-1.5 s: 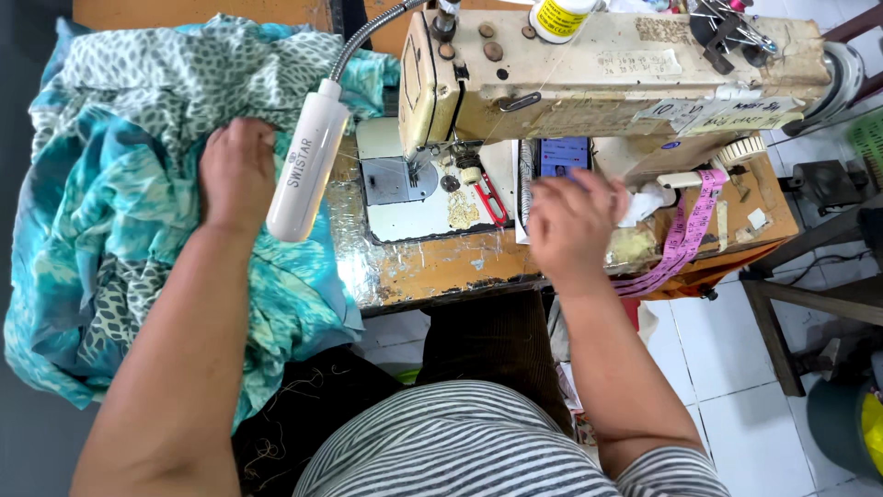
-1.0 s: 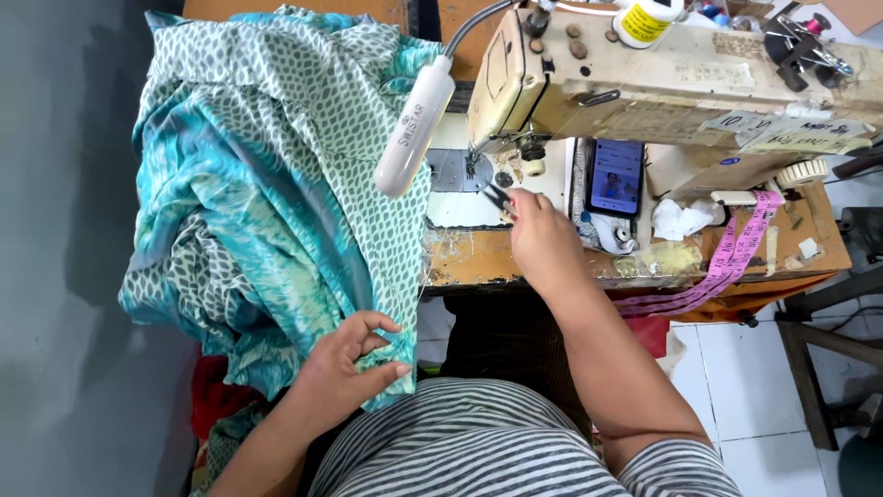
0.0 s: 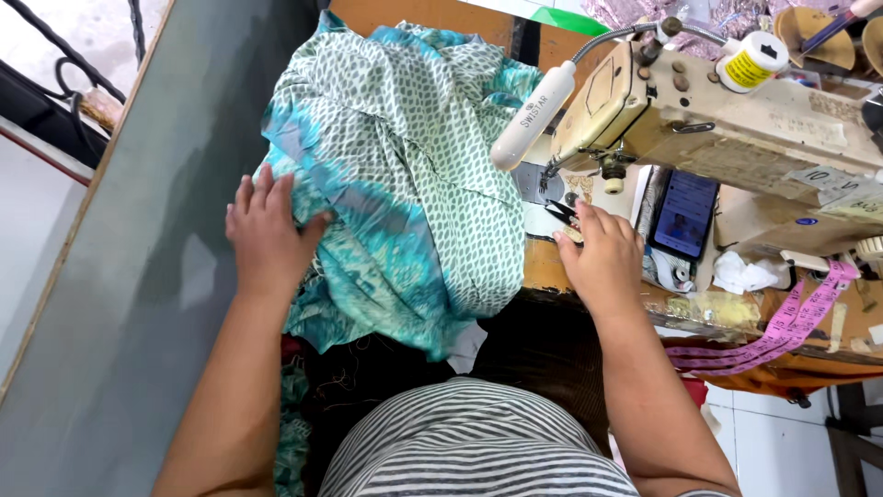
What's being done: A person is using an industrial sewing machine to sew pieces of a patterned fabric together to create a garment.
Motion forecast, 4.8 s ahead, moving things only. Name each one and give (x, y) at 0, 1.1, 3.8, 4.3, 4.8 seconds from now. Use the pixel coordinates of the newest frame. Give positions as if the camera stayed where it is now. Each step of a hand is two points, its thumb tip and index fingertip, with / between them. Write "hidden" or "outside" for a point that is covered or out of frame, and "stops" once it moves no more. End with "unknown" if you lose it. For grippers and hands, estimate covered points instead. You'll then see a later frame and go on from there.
teal patterned fabric garment: (400, 193) (456, 242) (355, 249) (255, 384) (387, 272)
red thread snips: (567, 218) (593, 222) stops
left hand: (333, 219)/(302, 186) (359, 225)/(354, 228) unknown
right hand: (559, 235)/(580, 207) (605, 277)/(580, 243) (472, 304)/(474, 238) (440, 398)/(426, 378) (641, 402)/(640, 394)

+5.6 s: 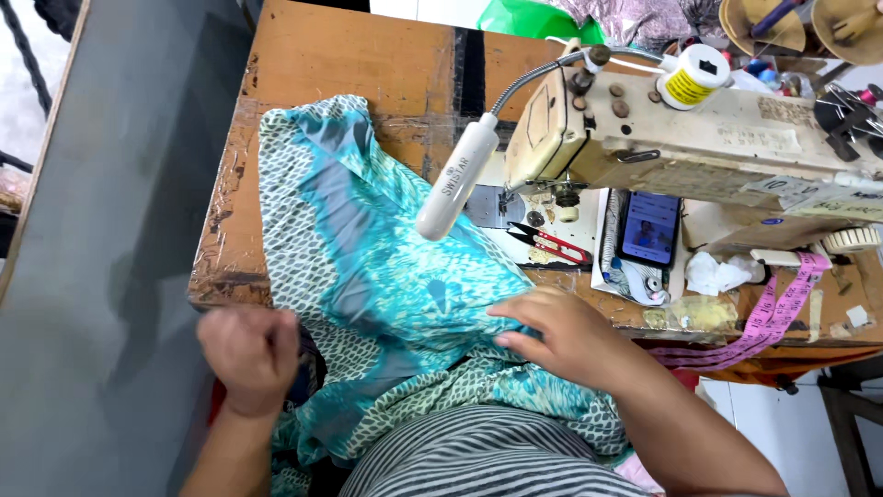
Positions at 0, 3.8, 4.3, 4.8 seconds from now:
teal patterned fabric garment: (400, 297) (353, 281) (362, 292) (397, 351)
right hand: (499, 340)/(487, 313) (450, 360)/(476, 307) (524, 334)/(538, 296) outside/(647, 483)

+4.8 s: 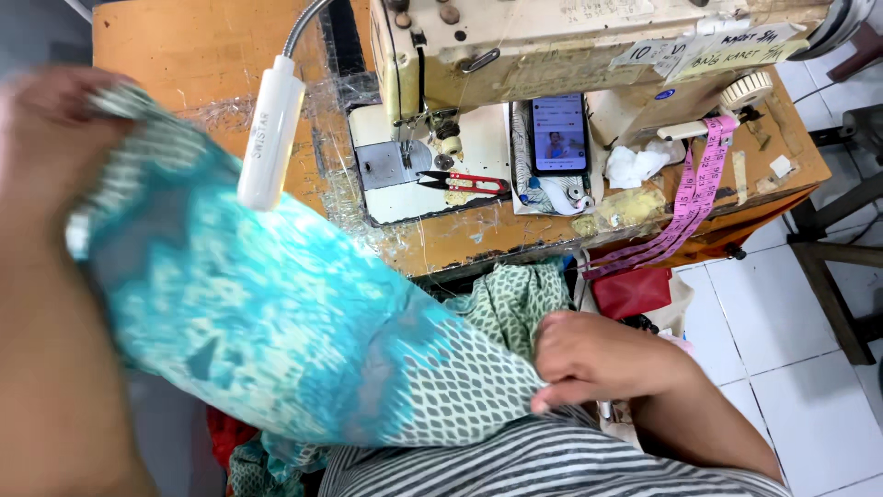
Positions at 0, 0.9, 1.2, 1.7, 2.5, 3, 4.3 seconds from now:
teal patterned fabric garment: (304, 331) (350, 284) (350, 285) (351, 285) (351, 288) (348, 288) (379, 285)
left hand: (186, 143)/(188, 113) (337, 183)/(328, 175) (346, 186)/(339, 179) (348, 176)/(341, 173) (337, 162)/(335, 168) (317, 143)/(325, 147) (410, 179)/(413, 176)
right hand: (531, 409)/(572, 381) (361, 198)/(360, 147) (364, 190)/(360, 161) (362, 193)/(360, 165) (364, 193)/(360, 166) (362, 186)/(355, 171) (426, 216)/(422, 183)

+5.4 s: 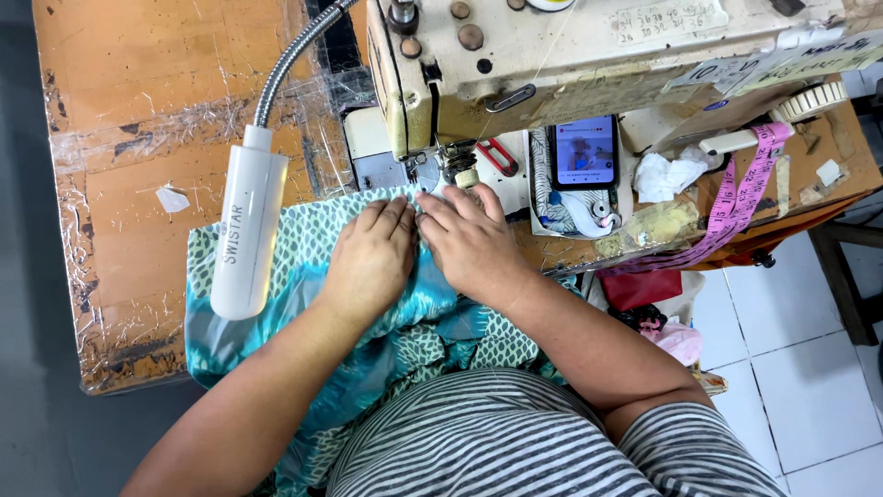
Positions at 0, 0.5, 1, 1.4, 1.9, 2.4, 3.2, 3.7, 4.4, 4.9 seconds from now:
teal patterned fabric garment: (379, 324) (384, 308) (367, 301) (372, 299) (375, 298) (369, 307) (353, 311) (360, 314) (365, 308) (370, 292)
left hand: (413, 234)/(413, 206) (418, 225)/(414, 194) (428, 228)/(415, 191) (434, 238)/(418, 192) (431, 221)/(404, 180) (409, 232)/(383, 190) (179, 253)/(179, 261) (219, 256)/(192, 257) (439, 262)/(409, 200) (434, 233)/(403, 172)
right hand: (425, 233)/(427, 219) (437, 218)/(436, 204) (707, 141)/(714, 132) (690, 162)/(691, 148) (681, 162)/(718, 132) (602, 212)/(625, 178) (434, 350)/(437, 286) (459, 352)/(464, 283) (465, 321)/(449, 296) (454, 281)/(449, 269)

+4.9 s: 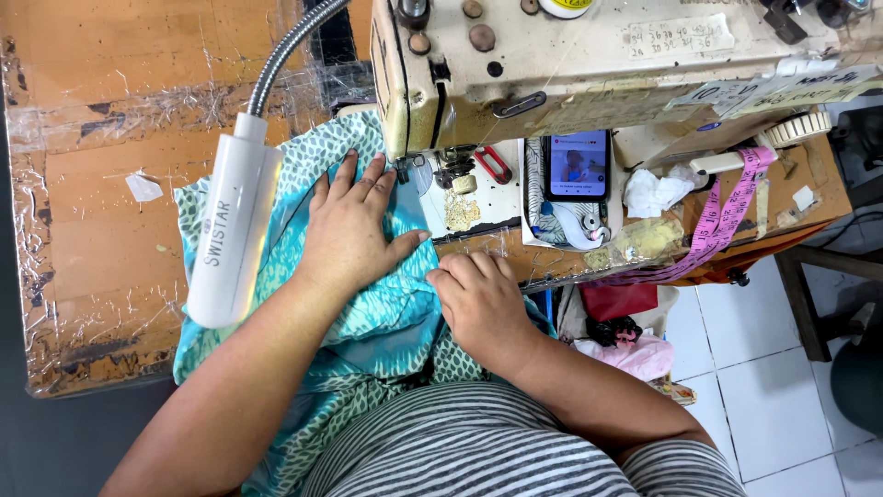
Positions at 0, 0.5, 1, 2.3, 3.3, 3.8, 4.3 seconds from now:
teal patterned fabric garment: (352, 297) (352, 288) (329, 293) outside (227, 448) (285, 422) (299, 415)
left hand: (421, 239)/(392, 175) (416, 209)/(384, 152) (405, 297)/(443, 237) outside outside (306, 465)/(285, 407) (308, 427)/(313, 417)
right hand: (440, 290)/(435, 277) (434, 257)/(431, 247) (432, 285)/(440, 252) outside (223, 443)/(211, 442) (375, 434)/(386, 426) (382, 409)/(399, 411)

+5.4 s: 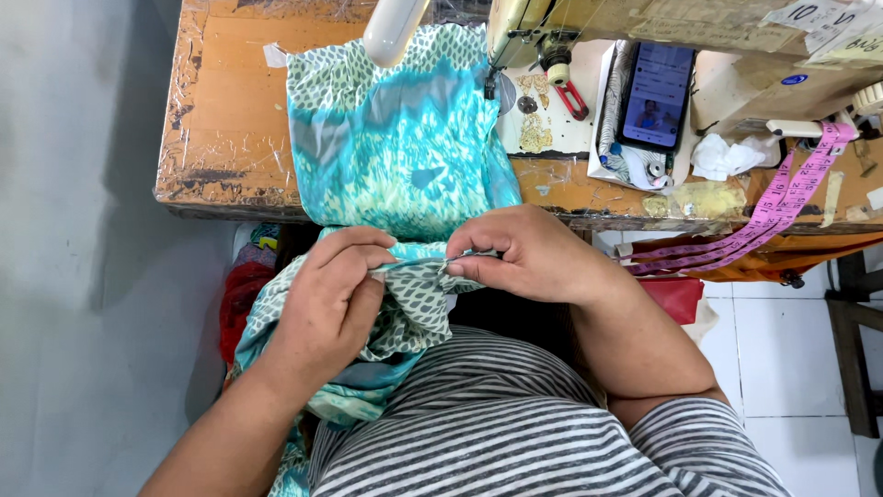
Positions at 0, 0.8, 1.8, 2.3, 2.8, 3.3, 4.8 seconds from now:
teal patterned fabric garment: (379, 228) (385, 217) (367, 181) (401, 168) (404, 166) (404, 159) (402, 144)
left hand: (376, 264)/(397, 257) (339, 326)/(373, 318) (279, 291)/(289, 261) (419, 267)/(430, 268) (459, 188)/(466, 174) (464, 153)/(464, 144) (458, 267)/(464, 264)
right hand: (452, 266)/(444, 261) (477, 219)/(467, 189) (464, 134)/(460, 127) (502, 195)/(493, 189) (502, 185)/(498, 181) (503, 156)/(498, 153) (499, 143)/(490, 134)

